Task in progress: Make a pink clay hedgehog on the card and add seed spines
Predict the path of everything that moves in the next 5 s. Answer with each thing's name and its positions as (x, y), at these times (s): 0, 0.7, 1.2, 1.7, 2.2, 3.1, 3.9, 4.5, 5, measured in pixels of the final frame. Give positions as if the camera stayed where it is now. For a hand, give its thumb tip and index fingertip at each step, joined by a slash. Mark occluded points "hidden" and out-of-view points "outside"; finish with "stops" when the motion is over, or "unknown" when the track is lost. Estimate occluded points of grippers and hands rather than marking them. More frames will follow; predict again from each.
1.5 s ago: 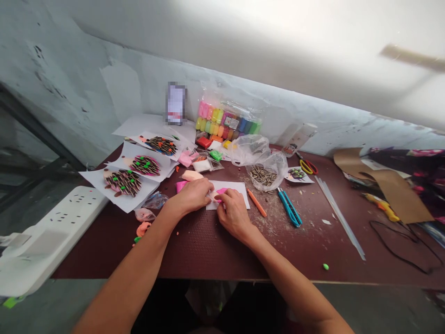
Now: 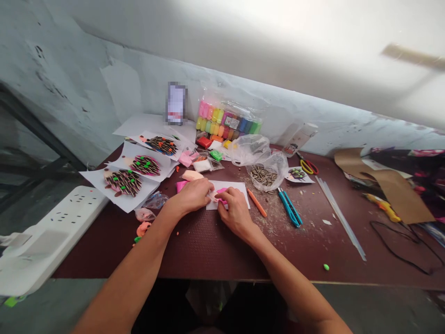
right hand: (219, 201)/(213, 198) (220, 201)/(214, 200) (216, 198)/(214, 200) (226, 190)/(220, 188) (224, 200)/(216, 197) (223, 203)/(217, 199) (219, 208)/(215, 205) (222, 206)/(214, 204) (221, 208)/(215, 201)

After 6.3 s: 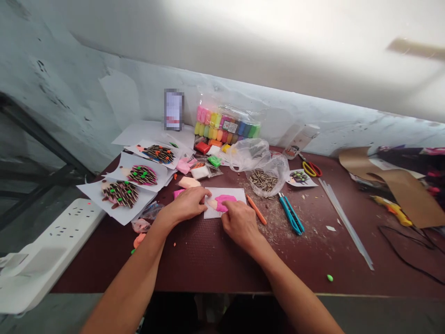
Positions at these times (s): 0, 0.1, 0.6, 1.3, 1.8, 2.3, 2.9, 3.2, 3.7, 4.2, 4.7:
left hand: (202, 205)/(210, 196) (204, 204)/(210, 197) (206, 187)/(210, 187) (199, 189)/(205, 190) (201, 192)/(208, 192) (204, 193)/(208, 197) (205, 199)/(210, 197) (205, 203)/(209, 197) (205, 203)/(209, 198) (204, 204)/(209, 197) (202, 198)/(212, 196)
right hand: (227, 211)/(222, 206) (232, 205)/(227, 203) (229, 198)/(226, 200) (238, 190)/(237, 194) (221, 213)/(211, 206) (219, 214)/(209, 207) (218, 215)/(208, 206) (218, 215)/(208, 206) (224, 206)/(218, 202) (227, 202)/(220, 200) (221, 203)/(214, 203)

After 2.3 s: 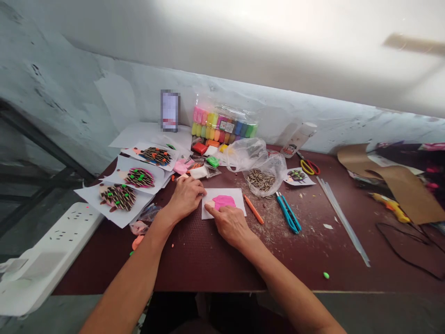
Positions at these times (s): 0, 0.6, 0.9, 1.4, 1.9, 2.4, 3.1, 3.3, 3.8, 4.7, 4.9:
peach clay packet: (184, 179) (184, 179) (184, 179) (184, 179) (184, 179) (184, 179) (190, 186) (188, 184) (202, 188) (210, 197) (210, 197)
left hand: (202, 193)/(207, 197) (203, 199)/(208, 198) (203, 203)/(207, 197) (203, 204)/(207, 198) (202, 204)/(207, 198) (200, 198)/(210, 196) (185, 185)/(196, 179) (187, 184)/(192, 182) (206, 183)/(209, 182) (213, 189)/(218, 187) (214, 189)/(218, 188)
right hand: (216, 214)/(207, 207) (216, 215)/(206, 207) (216, 215)/(206, 206) (221, 206)/(216, 202) (225, 202)/(218, 201) (218, 204)/(211, 203) (217, 202)/(216, 204) (215, 201)/(212, 203) (214, 187)/(212, 192) (215, 194)/(213, 199) (214, 196)/(214, 199)

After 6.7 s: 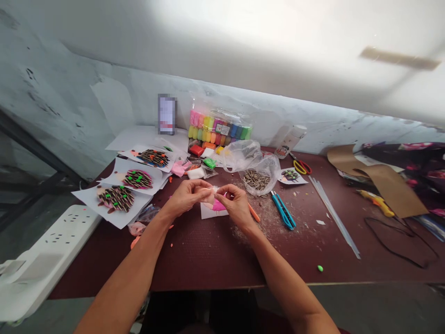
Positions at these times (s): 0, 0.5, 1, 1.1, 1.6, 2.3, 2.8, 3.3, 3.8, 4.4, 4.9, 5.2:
peach clay packet: (209, 195) (208, 193) (204, 193) (205, 193) (190, 190) hidden hidden hidden hidden hidden hidden hidden
left hand: (216, 192)/(213, 190) (214, 190)/(207, 190) (214, 190)/(209, 196) (215, 189)/(208, 196) (193, 183)/(196, 180) (199, 202)/(204, 197) stops
right hand: (214, 194)/(216, 196) (213, 193)/(213, 194) (211, 196)/(211, 199) (212, 196)/(210, 200) (214, 200)/(211, 203) (206, 203)/(209, 203) (206, 201)/(208, 202) (211, 208)/(205, 206) (211, 208)/(205, 206) (210, 210)/(205, 207) (211, 211)/(207, 212) (211, 210)/(203, 207)

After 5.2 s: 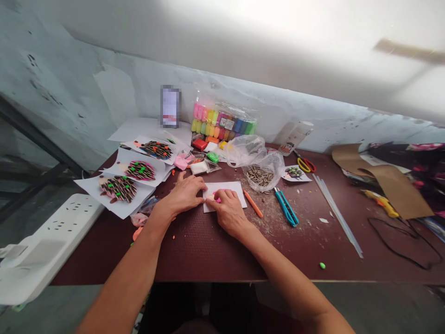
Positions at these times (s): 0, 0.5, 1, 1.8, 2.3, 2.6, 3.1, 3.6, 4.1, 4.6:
left hand: (203, 197)/(207, 193) (203, 197)/(207, 194) (201, 197)/(207, 193) (201, 197)/(207, 194) (201, 197)/(207, 193) (202, 198)/(207, 194) (201, 197)/(207, 194) (201, 186)/(207, 187) (202, 187)/(207, 190) (212, 197)/(212, 192)
right hand: (214, 205)/(205, 201) (214, 203)/(206, 201) (219, 200)/(211, 196) (215, 204)/(211, 206) (213, 206)/(211, 209) (213, 204)/(207, 200) (211, 207)/(208, 206) (237, 188)/(230, 186) (226, 198)/(215, 196) (225, 198)/(214, 195)

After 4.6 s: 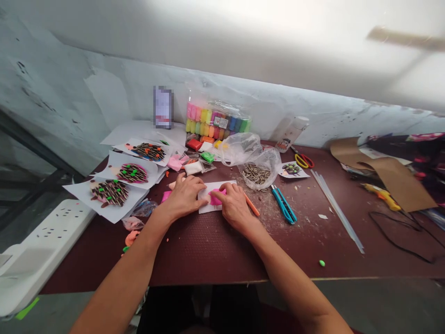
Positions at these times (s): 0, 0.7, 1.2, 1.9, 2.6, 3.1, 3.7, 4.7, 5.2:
peach clay packet: hidden hidden hidden hidden hidden (188, 185) (188, 185) (177, 181) (172, 179)
green clay packet: (207, 157) (207, 157) (207, 157) (207, 157) (207, 157) (207, 157) (207, 157) (219, 162) (220, 163)
clear packet of dark clay: (207, 166) (207, 166) (207, 166) (207, 166) (207, 166) (207, 166) (207, 166) (206, 162) (203, 157)
left hand: (207, 197)/(208, 192) (205, 200)/(207, 194) (199, 200)/(206, 192) (199, 199)/(207, 186) (198, 200)/(207, 186) (180, 172)/(191, 169) (189, 187)/(192, 178) (195, 177)/(201, 176) (202, 169)/(208, 171)
right hand: (221, 197)/(210, 194) (219, 197)/(209, 196) (214, 200)/(204, 197) (211, 200)/(200, 194) (217, 201)/(207, 198) (217, 200)/(206, 201) (223, 196)/(213, 192) stops

